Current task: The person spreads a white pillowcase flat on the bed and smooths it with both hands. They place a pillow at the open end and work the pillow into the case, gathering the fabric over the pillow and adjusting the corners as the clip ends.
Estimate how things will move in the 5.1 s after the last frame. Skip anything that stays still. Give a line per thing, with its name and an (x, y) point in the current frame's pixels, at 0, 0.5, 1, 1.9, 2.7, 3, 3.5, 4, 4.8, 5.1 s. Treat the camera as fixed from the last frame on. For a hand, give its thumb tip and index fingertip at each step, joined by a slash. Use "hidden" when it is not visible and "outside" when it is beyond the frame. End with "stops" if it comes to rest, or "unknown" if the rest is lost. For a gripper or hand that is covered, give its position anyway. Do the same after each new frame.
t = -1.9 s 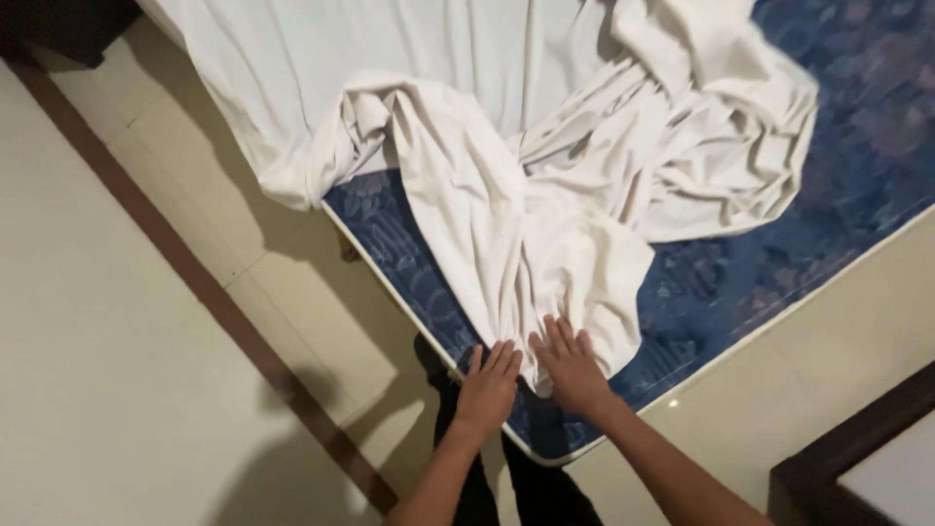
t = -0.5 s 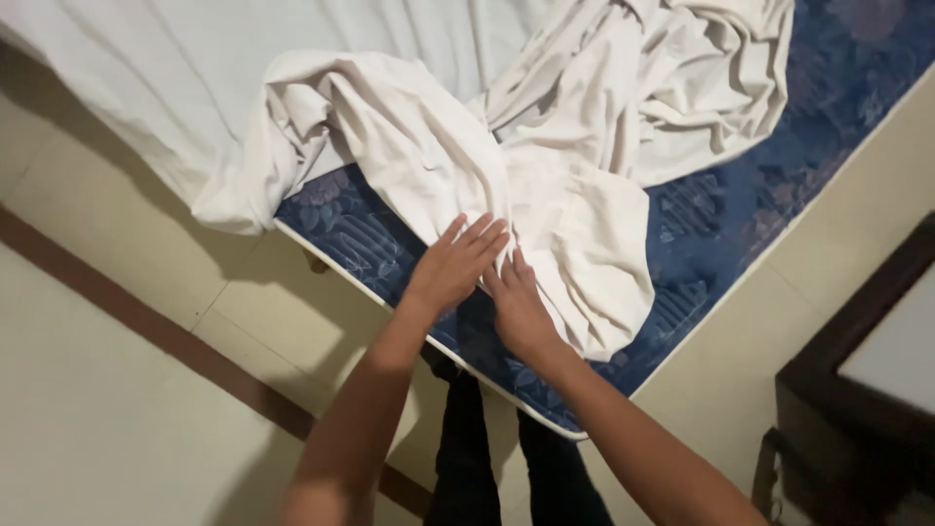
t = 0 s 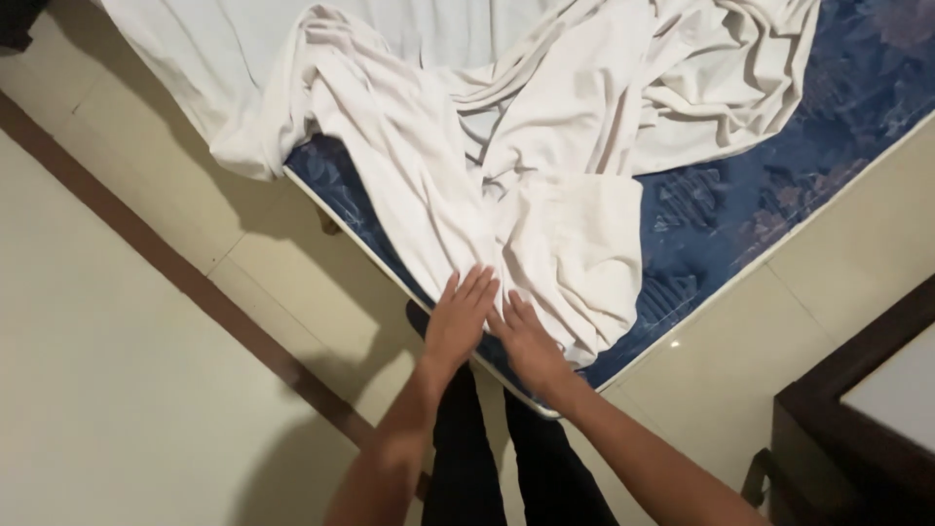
white bed sheet: (489, 146) (484, 143) (477, 132) (470, 127) (437, 129) (429, 119) (446, 123) (438, 124) (448, 124) (466, 126)
left hand: (485, 311)/(497, 282) (455, 290)/(478, 254) (432, 206)/(454, 170) (437, 240)/(449, 209) (436, 292)/(418, 240) (424, 263)/(401, 193) (417, 228)/(404, 179) (409, 253)/(413, 228) (445, 275)/(430, 234) (445, 239)/(412, 183)
right hand: (518, 349)/(492, 309) (476, 342)/(473, 276) (432, 260)/(463, 181) (469, 265)/(454, 216) (452, 296)/(449, 245) (413, 262)/(408, 190) (421, 236)/(409, 181) (440, 259)/(423, 230) (455, 274)/(441, 232) (447, 242)/(421, 174)

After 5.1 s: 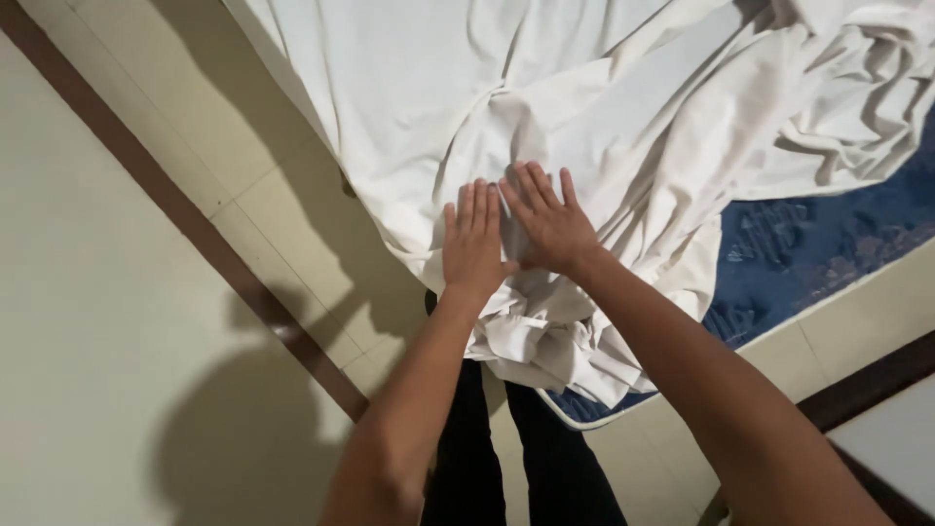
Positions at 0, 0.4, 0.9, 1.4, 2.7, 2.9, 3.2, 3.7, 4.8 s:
white bed sheet: (562, 131) (557, 144) (552, 143) (541, 135) outside outside outside stops
left hand: (516, 260)/(493, 188) (506, 239)/(498, 192) (492, 253)/(498, 223) (500, 286)/(510, 260) (542, 432)/(515, 389) (517, 456)/(491, 408) (390, 491)/(364, 430) (123, 486)/(103, 414) outside
right hand: (518, 263)/(507, 179) (504, 246)/(508, 189) (517, 251)/(506, 222) (526, 286)/(519, 266) (684, 501)/(674, 430) outside/(640, 448) outside/(535, 454) outside/(282, 460) unknown

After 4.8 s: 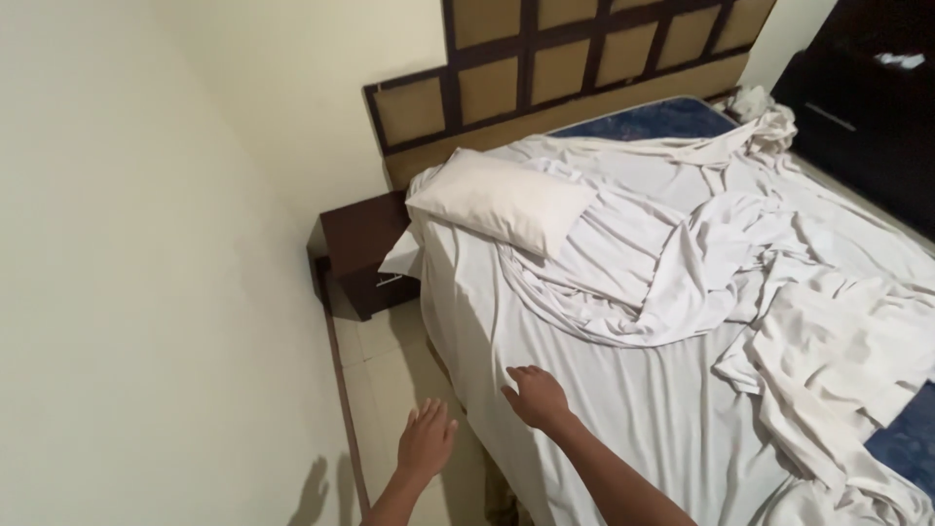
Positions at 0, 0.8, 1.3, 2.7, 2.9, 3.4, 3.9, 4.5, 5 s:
cream white pillow: (500, 202) (500, 202) (500, 202) (500, 202) (500, 202) (500, 202) (500, 202) (477, 239) (483, 250)
left hand: (453, 421)/(440, 403) (418, 327)/(413, 313) (420, 271)/(416, 260) (415, 237)/(415, 225) (422, 235)/(422, 222) (438, 215)/(438, 204) (457, 194)/(463, 181) (462, 202)/(465, 190) (439, 212)/(439, 200)
right hand: (505, 389)/(509, 370) (463, 318)/(475, 298) (462, 269)/(473, 255) (456, 249)/(472, 239) (458, 247)/(474, 238) (466, 217)/(481, 206) (462, 204)/(477, 192) (484, 208)/(497, 198) (512, 224)/(529, 214)

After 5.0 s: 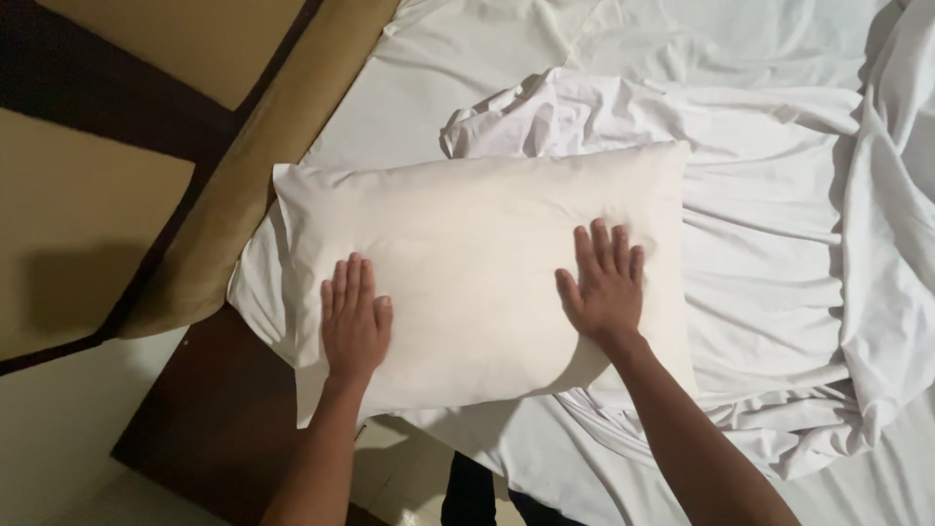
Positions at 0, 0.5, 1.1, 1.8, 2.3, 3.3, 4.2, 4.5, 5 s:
cream white pillow: (482, 278) (465, 290) (483, 278) (490, 257) (491, 256) (483, 242) (450, 369) (435, 399) (396, 367)
left hand: (384, 298)/(365, 260) (334, 295)/(303, 265) (488, 288)/(467, 237) (486, 297)/(483, 237) (486, 268)/(487, 238) (485, 239)/(484, 206) (440, 317)/(433, 292) (428, 355)/(417, 333) (399, 371)/(402, 354)
right hand: (561, 274)/(583, 228) (576, 244)/(611, 209) (491, 280)/(513, 232) (488, 290)/(505, 236) (494, 267)/(497, 240) (493, 237)/(494, 213) (467, 328)/(458, 304) (448, 382)/(444, 354) (413, 380)/(403, 359)

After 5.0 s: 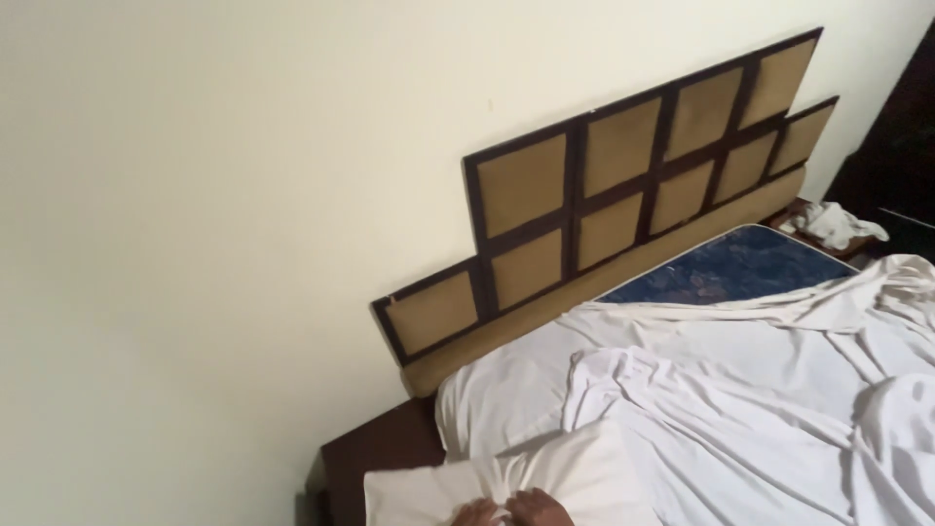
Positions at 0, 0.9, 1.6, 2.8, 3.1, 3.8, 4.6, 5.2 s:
cream white pillow: (504, 489) outside outside outside outside outside outside outside
left hand: (499, 506)/(505, 493) outside outside outside outside outside outside outside
right hand: (507, 511)/(506, 494) outside outside outside outside outside outside outside

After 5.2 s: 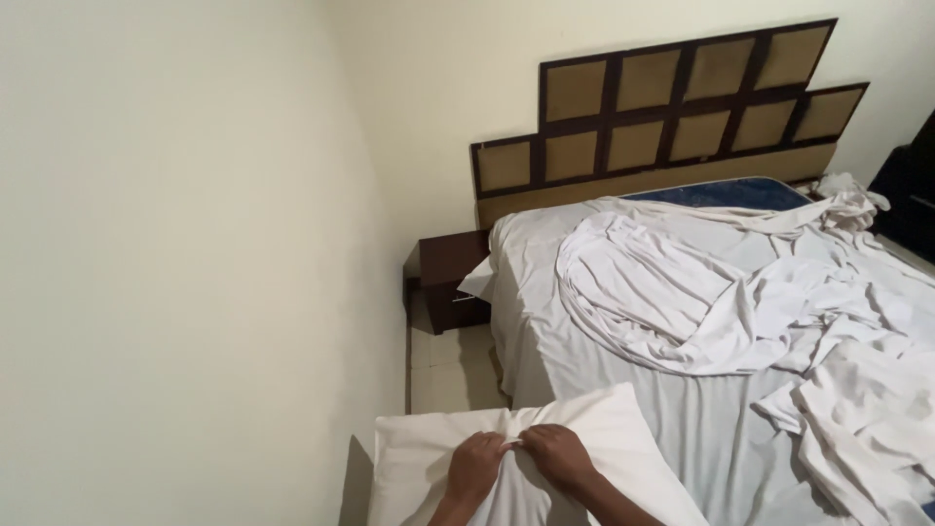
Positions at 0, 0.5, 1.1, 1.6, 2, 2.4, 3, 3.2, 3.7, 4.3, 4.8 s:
cream white pillow: (519, 460) (533, 489) outside outside outside outside outside outside outside outside outside
left hand: (507, 445)/(500, 442) (522, 472)/(514, 468) (519, 519)/(510, 519) outside outside outside outside outside outside outside outside
right hand: (523, 446)/(527, 442) (541, 475)/(541, 471) (539, 523)/(540, 516) outside outside outside outside outside outside outside outside

